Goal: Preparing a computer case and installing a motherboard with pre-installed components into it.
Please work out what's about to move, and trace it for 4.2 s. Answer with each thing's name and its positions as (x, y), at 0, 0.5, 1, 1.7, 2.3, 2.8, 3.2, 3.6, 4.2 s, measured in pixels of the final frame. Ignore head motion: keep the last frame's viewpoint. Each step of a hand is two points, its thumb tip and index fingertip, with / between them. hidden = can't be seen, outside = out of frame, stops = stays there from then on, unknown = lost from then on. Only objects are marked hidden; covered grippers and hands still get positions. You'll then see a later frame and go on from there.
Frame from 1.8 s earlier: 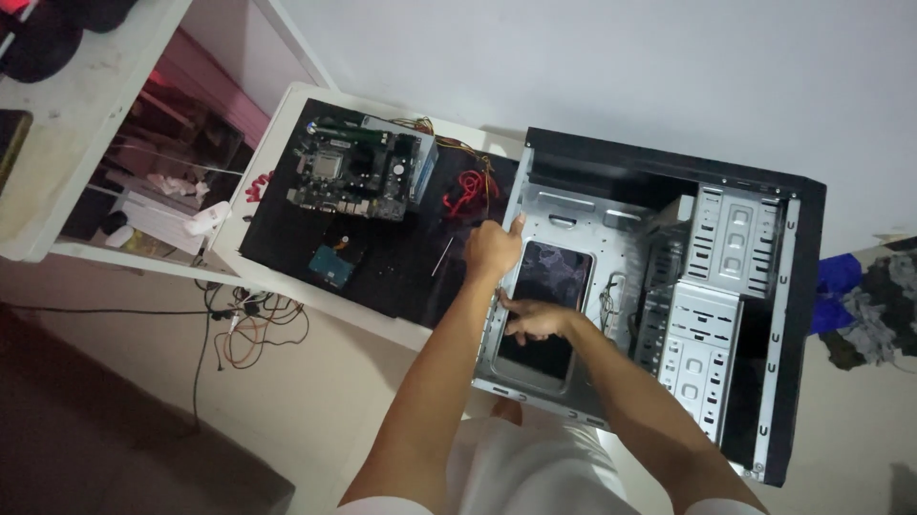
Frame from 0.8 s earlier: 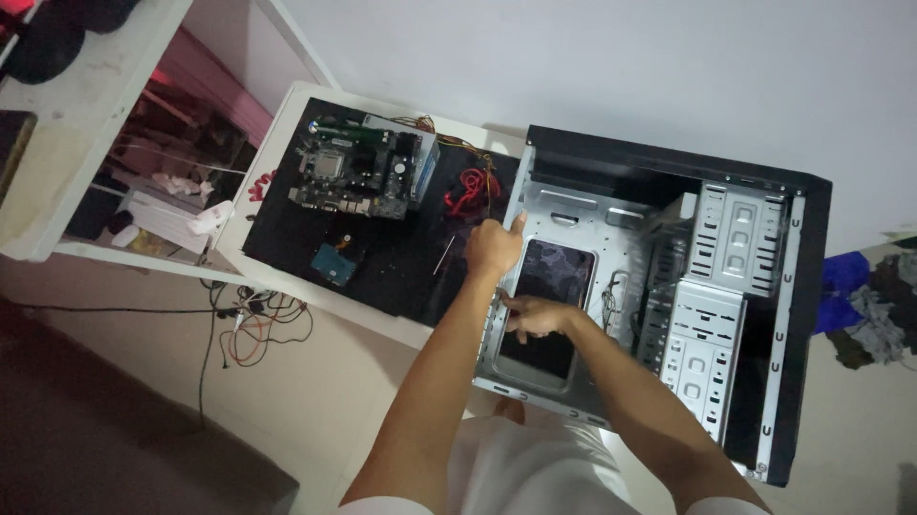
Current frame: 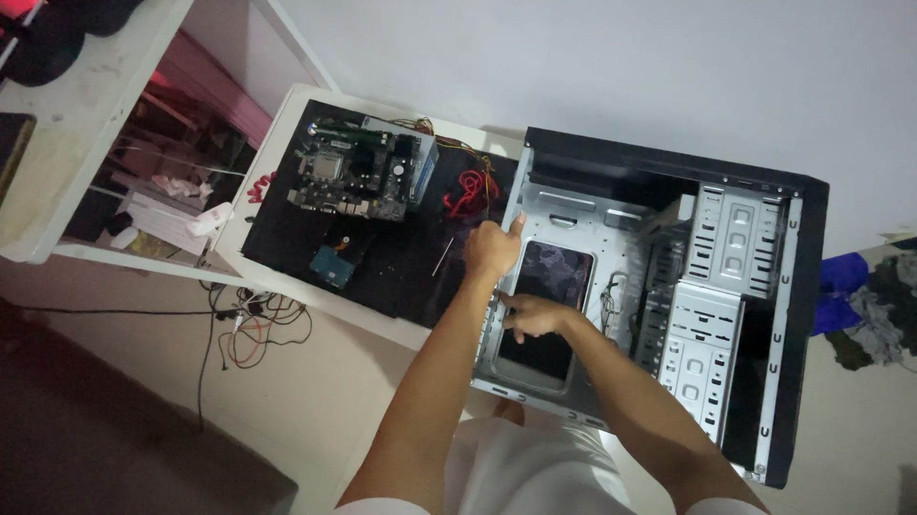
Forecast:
open black computer case: (648, 302) (648, 303) (647, 303) (650, 292) (638, 296) (642, 289) (642, 288) (647, 281) (645, 292)
left hand: (523, 221)/(501, 240) (521, 221)/(500, 240) (521, 221)/(501, 240) (517, 223)/(500, 233) (500, 233)/(497, 247) (453, 382)/(463, 380) (430, 342)/(439, 355) (404, 279)/(415, 287) (359, 204)/(363, 199)
right hand: (503, 325)/(501, 305) (503, 323)/(500, 301) (498, 321)/(499, 302) (524, 306)/(516, 302) (653, 337)/(657, 359) (781, 347)/(832, 336) (762, 331)/(818, 326) (771, 326)/(814, 325) (774, 336)/(811, 327)

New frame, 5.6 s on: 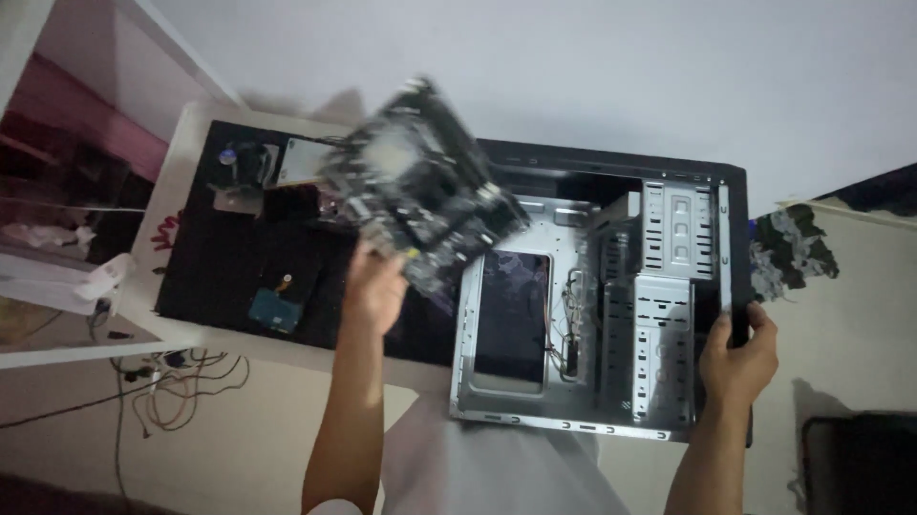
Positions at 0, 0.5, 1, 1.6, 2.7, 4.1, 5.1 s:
motherboard with CPU and RAM: (421, 186) (553, 267) (587, 314) (659, 262) (694, 259) stops
left hand: (404, 261)/(385, 226) (499, 316)/(497, 284) (537, 367)/(537, 324) (575, 280)/(558, 254) (592, 315)/(587, 312) (571, 308)/(558, 298) (560, 293)/(547, 303)
right hand: (728, 319)/(754, 305) (734, 319)/(755, 307) (628, 309)/(622, 295) (714, 263)/(694, 250) (753, 249)/(726, 257) (752, 273)/(728, 257) (750, 273)/(725, 259)

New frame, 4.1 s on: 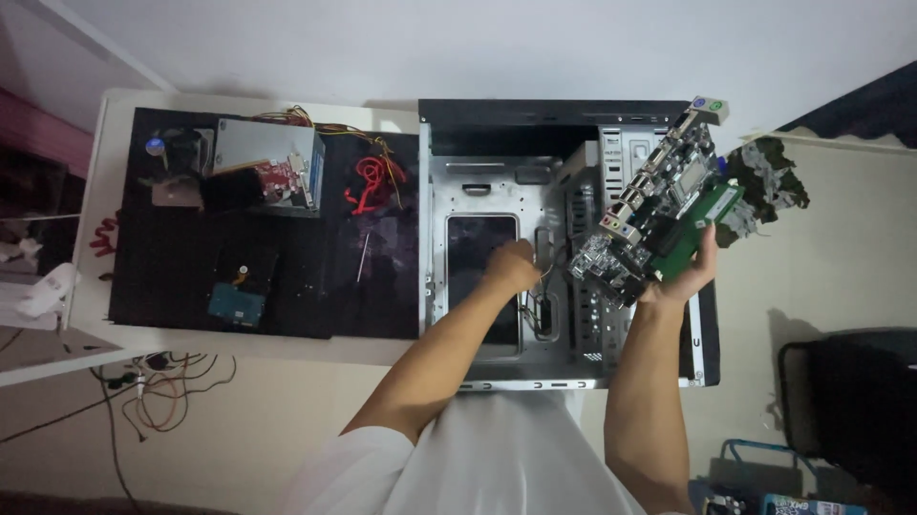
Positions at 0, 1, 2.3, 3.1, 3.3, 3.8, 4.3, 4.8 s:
motherboard with CPU and RAM: (656, 206) (656, 203) (650, 206) (646, 205) (640, 206) stops
bundle of thin front-panel wires: (537, 290) (540, 284) (540, 300) (541, 303) (537, 305) (538, 302) (542, 308) (552, 321)
left hand: (544, 268)/(531, 259) (531, 254)/(520, 266) (558, 269)/(561, 268) (556, 272)/(562, 267) (554, 277)/(559, 267) (563, 266)/(558, 262) (549, 317)/(525, 313) (564, 301)/(570, 286)
right hand: (715, 214)/(692, 200) (714, 215)/(689, 202) (711, 213)/(686, 202) (708, 211)/(678, 199) stops

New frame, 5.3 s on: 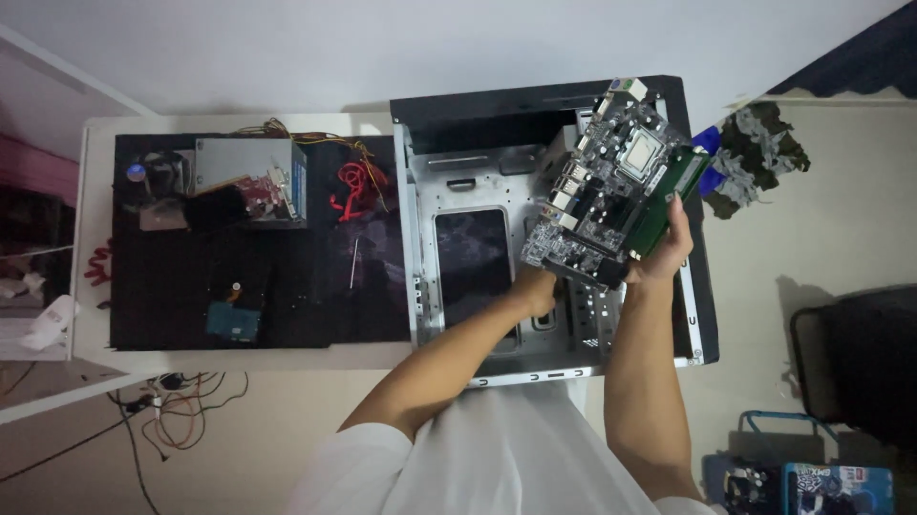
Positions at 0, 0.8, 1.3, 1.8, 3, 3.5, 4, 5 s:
motherboard with CPU and RAM: (615, 187) (608, 187) (602, 185) (597, 190) (531, 184) (493, 213) (483, 226) (488, 218)
bundle of thin front-panel wires: (545, 315) (543, 313) (543, 311) (540, 313) (535, 299) stops
left hand: (554, 289)/(552, 283) (553, 301)/(549, 297) (548, 297)/(542, 284) (546, 291)/(541, 290) (421, 268)/(398, 253) (426, 289)/(411, 251) stops
right hand: (686, 187)/(654, 167) (678, 189)/(649, 172) (667, 190)/(642, 176) (662, 185)/(638, 172) (555, 156)/(559, 153) (522, 186)/(528, 184) (521, 203)/(529, 202) (527, 190)/(520, 196)

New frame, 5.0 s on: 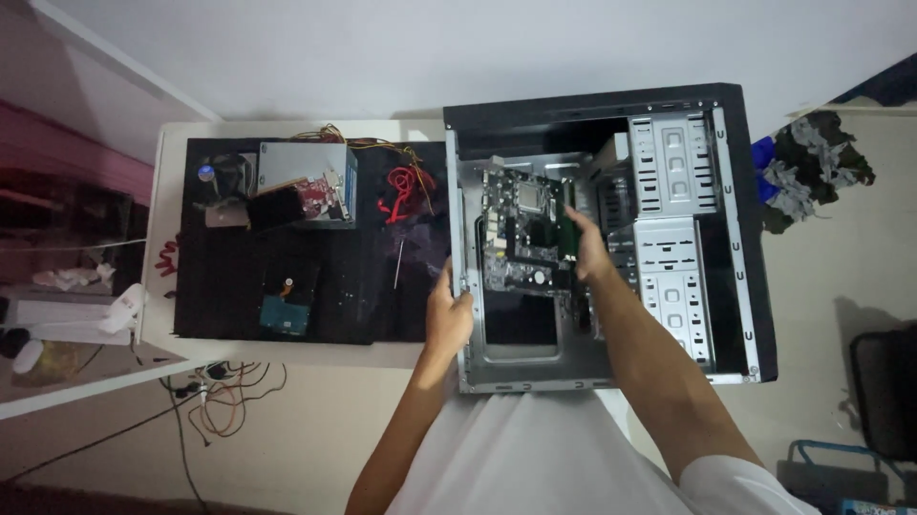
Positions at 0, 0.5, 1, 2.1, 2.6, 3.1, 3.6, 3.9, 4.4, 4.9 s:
motherboard with CPU and RAM: (529, 227) (520, 240) (526, 235) (516, 244) stops
right hand: (570, 200)/(562, 206) (546, 218)/(538, 224) (553, 217)/(552, 222) (547, 224)/(549, 228) (545, 222)/(544, 228) (548, 227)/(548, 232) (539, 226)/(541, 233) (540, 227)/(542, 234) (544, 225)/(558, 227) (545, 228)/(561, 230)

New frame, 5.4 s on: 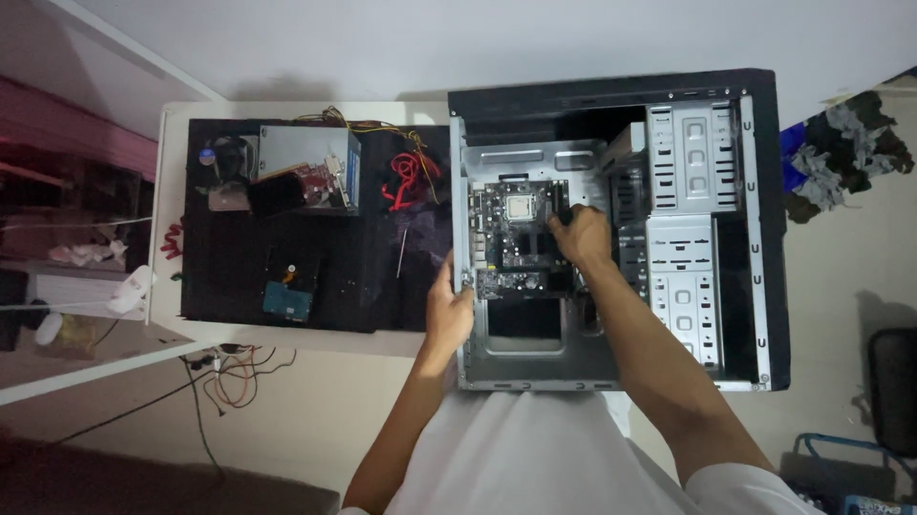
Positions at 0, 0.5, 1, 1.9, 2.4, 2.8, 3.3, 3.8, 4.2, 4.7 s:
left hand: (470, 291)/(459, 250) (469, 293)/(458, 251) (469, 294)/(459, 252) (471, 299)/(461, 254) (472, 298)/(460, 253) (471, 299)/(460, 255) (464, 270)/(457, 244) (440, 273)/(456, 266) (461, 266)/(461, 251) (474, 260)/(466, 228)
right hand: (555, 221)/(571, 219) (553, 225)/(572, 218) (550, 230)/(570, 226) (555, 228)/(573, 223) (560, 227)/(575, 221) (560, 226)/(574, 221) (559, 226)/(572, 223) (561, 225)/(577, 219) (571, 215)/(586, 211) (575, 214)/(588, 216)

